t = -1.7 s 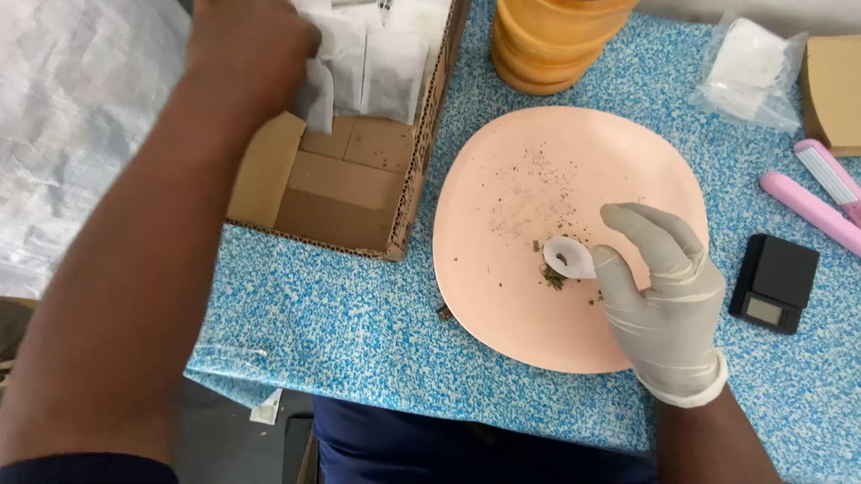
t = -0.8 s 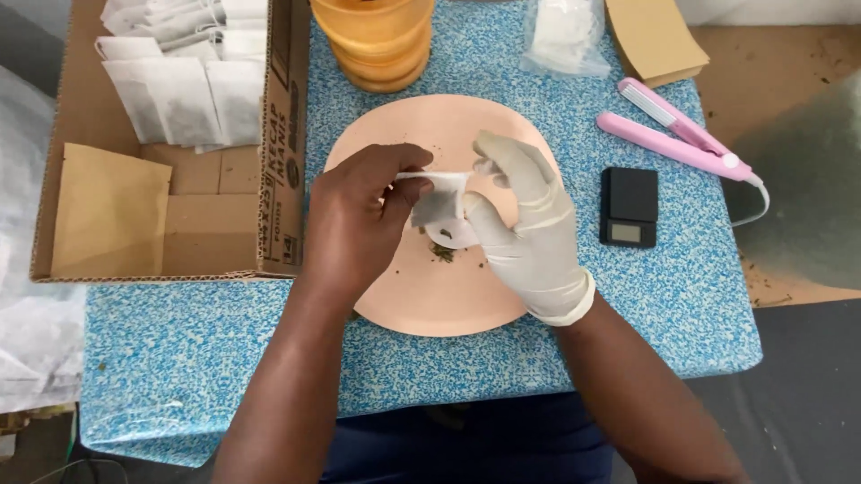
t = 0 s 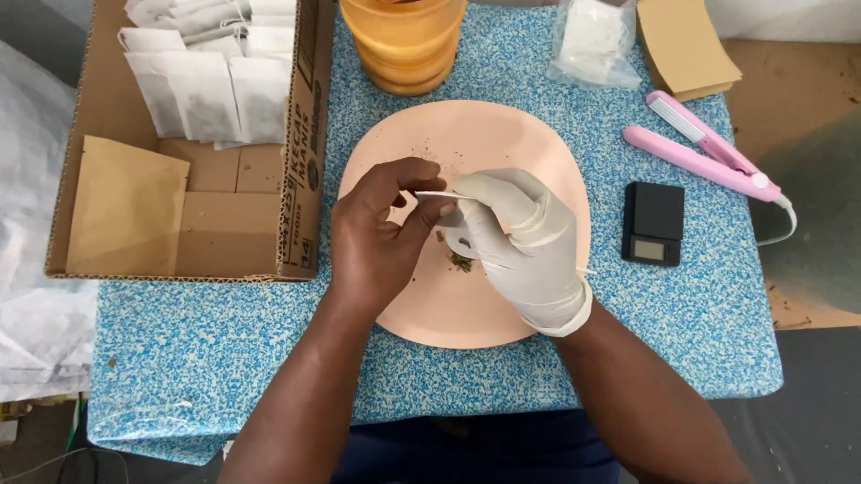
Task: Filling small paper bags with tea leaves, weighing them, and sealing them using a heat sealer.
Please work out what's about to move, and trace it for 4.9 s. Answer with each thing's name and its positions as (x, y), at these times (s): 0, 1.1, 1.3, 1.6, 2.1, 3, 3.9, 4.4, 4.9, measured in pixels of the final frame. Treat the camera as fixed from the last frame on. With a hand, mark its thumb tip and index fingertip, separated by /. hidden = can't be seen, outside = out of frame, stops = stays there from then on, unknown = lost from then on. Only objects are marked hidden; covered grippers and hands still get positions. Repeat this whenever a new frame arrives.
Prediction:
white paper tea bag: (444, 203) (456, 204) (456, 205) (444, 194) (417, 186) (427, 195) stops
left hand: (452, 201)/(433, 172) (454, 204)/(440, 169) (445, 200)/(440, 183) (430, 195)/(425, 181) (406, 178)/(405, 170) (425, 187)/(420, 179) stops
right hand: (460, 193)/(455, 185) (473, 196)/(481, 168) (473, 197)/(482, 167) (478, 196)/(484, 158) (638, 146)/(631, 124) (634, 252)/(677, 207) (665, 267)/(697, 238) (629, 255)/(685, 204) (626, 256)/(687, 203)

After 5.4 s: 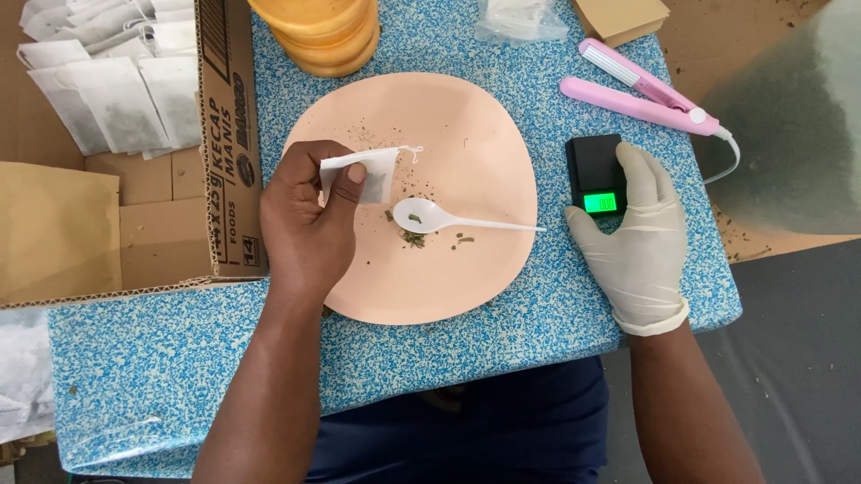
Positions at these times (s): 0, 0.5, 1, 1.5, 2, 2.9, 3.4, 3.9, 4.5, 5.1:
white paper tea bag: (361, 176) (360, 176) (361, 176) (398, 193) (611, 140) (603, 159) stops
left hand: (355, 166)/(350, 161) (356, 166)/(350, 159) (358, 169)/(348, 157) (383, 183)/(377, 179) (367, 174)/(353, 146) stops
right hand: (570, 208)/(622, 145) (569, 208)/(620, 145) (571, 200)/(573, 164) (409, 193)/(418, 178) (629, 162)/(639, 140) (636, 168)/(640, 149) (685, 151)/(681, 133) (687, 152)/(682, 134) (685, 154)/(680, 138) (681, 156)/(676, 142)

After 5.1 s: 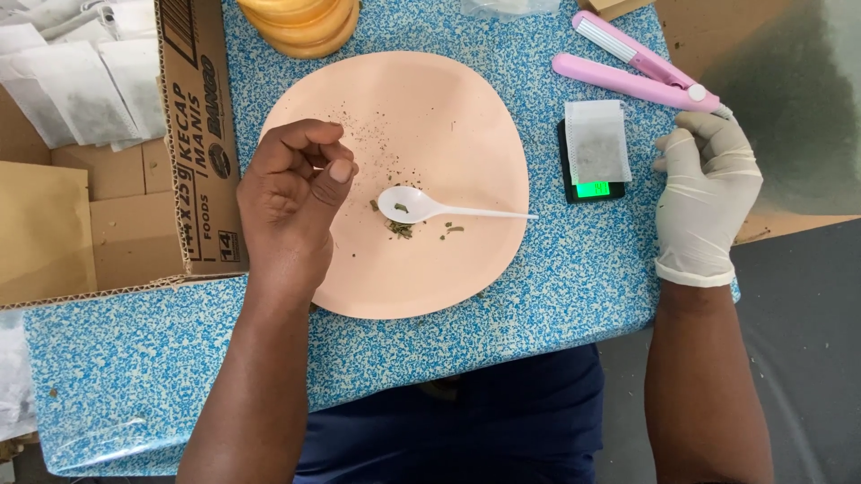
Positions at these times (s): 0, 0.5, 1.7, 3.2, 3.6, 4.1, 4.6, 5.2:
white paper tea bag: (596, 141) (596, 141) (407, 160) (368, 170) (385, 166) (396, 156) (396, 154) (398, 146)
white plastic spoon: (437, 208) (437, 208) (437, 208) (441, 140) (444, 148) stops
left hand: (347, 162)/(334, 134) (344, 162)/(332, 134) (380, 192)/(361, 140) (326, 161)/(343, 161) (352, 173)/(331, 114) (352, 171)/(337, 138) (350, 169)/(342, 132) (344, 164)/(341, 135)
right hand: (679, 135)/(675, 120) (622, 107)/(611, 81) (437, 129)/(421, 125) (498, 130)/(490, 140) (482, 134)/(510, 173) (485, 132)/(486, 136) (482, 130)/(478, 140) (473, 144)/(464, 144)

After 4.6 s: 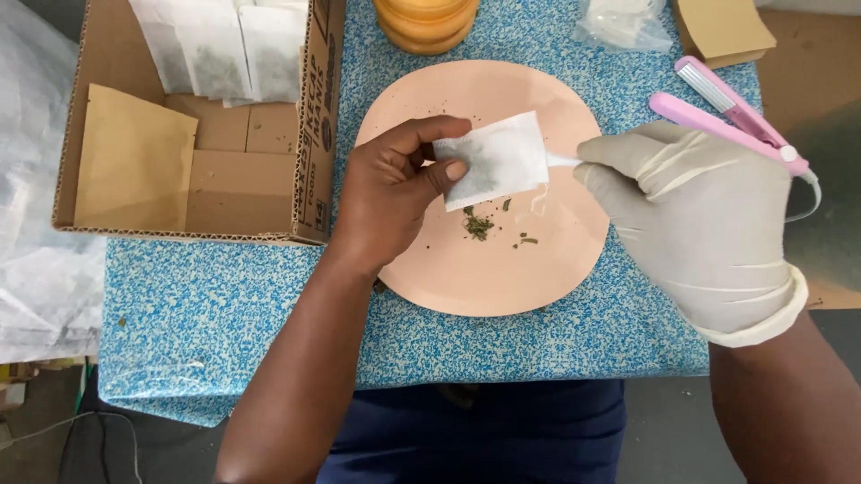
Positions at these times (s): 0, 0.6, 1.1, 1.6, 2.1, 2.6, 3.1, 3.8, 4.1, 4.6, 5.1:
white paper tea bag: (492, 160) (497, 153) (494, 172) (501, 158) (494, 175) (489, 171) (490, 165) (468, 142) (445, 109) (430, 99) (488, 132)
white plastic spoon: (560, 160) (560, 161) (557, 172) (564, 160) (555, 172) (553, 171) (550, 173) (570, 149) (578, 144) (520, 192) (527, 197)
left hand: (461, 166)/(462, 130) (459, 160)/(461, 132) (454, 161)/(459, 137) (465, 166)/(462, 144) (464, 169)/(468, 146) (456, 161)/(461, 140) (464, 169)/(458, 142) (443, 152)/(442, 108) (420, 136)/(412, 106) (431, 137)/(419, 118) (464, 158)/(473, 130)
right hand: (601, 152)/(589, 161) (588, 164)/(576, 162) (580, 173)/(573, 165) (588, 156)/(586, 150) (575, 171)/(569, 162) (578, 176)/(569, 165) (573, 180)/(564, 171) (605, 163)/(594, 154) (616, 158)/(606, 153) (559, 192)/(549, 188) (529, 156)/(512, 158)

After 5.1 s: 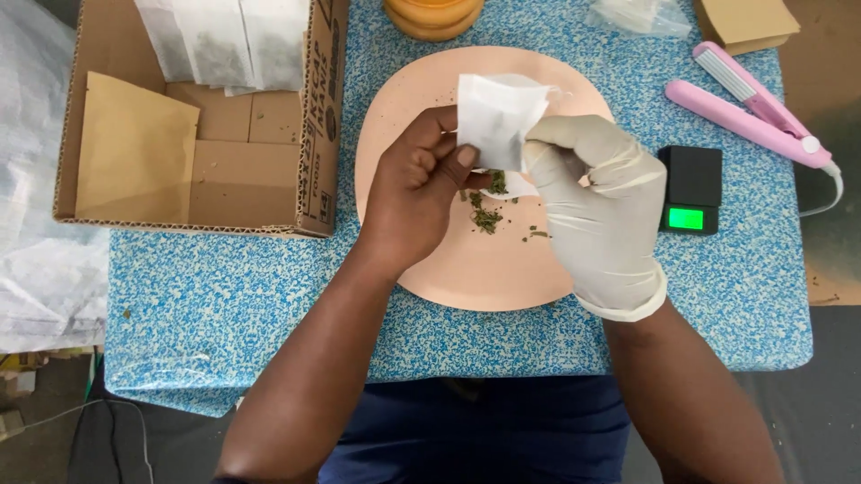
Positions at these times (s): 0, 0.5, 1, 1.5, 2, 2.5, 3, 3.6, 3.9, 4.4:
white paper tea bag: (498, 121) (492, 138) (484, 155) (432, 114) (450, 136) (445, 142) (451, 136) (453, 143) stops
left hand: (472, 149)/(482, 118) (475, 150)/(504, 113) (480, 152)/(488, 139) (421, 117)/(419, 105) (450, 127)/(449, 121) (443, 123)/(438, 109) (442, 119)/(444, 107) (443, 121)/(445, 112) stops
right hand: (540, 146)/(523, 149) (519, 157)/(517, 153) (530, 150)/(518, 154) (777, 159)/(771, 137) (756, 183)/(750, 165) (754, 184)/(750, 164) (750, 182)/(726, 173) (729, 185)/(706, 175) stops

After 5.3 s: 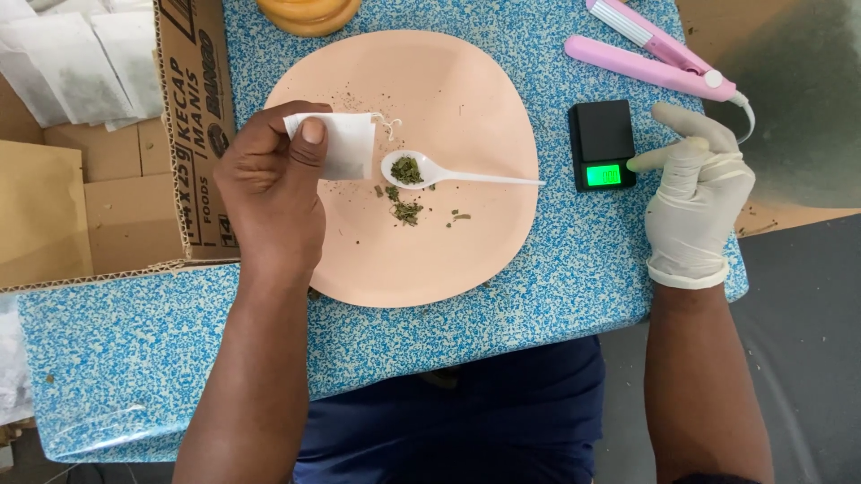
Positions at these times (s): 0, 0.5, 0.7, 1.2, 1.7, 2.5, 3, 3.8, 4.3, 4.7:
white paper tea bag: (335, 145) (334, 145) (334, 145) (385, 173) (391, 178) (638, 108) (620, 109) (609, 112) stops
left hand: (314, 125)/(321, 114) (316, 125)/(322, 114) (315, 125)/(322, 114) (371, 150)/(376, 139) (375, 156)/(383, 143) (392, 169)/(392, 137) stops
right hand: (702, 131)/(632, 163) (676, 132)/(628, 163) (685, 132)/(634, 152) (488, 199)/(484, 158) (440, 203)/(446, 158) (661, 125)/(658, 99) (645, 120)/(635, 90) (689, 99)/(678, 78) stops

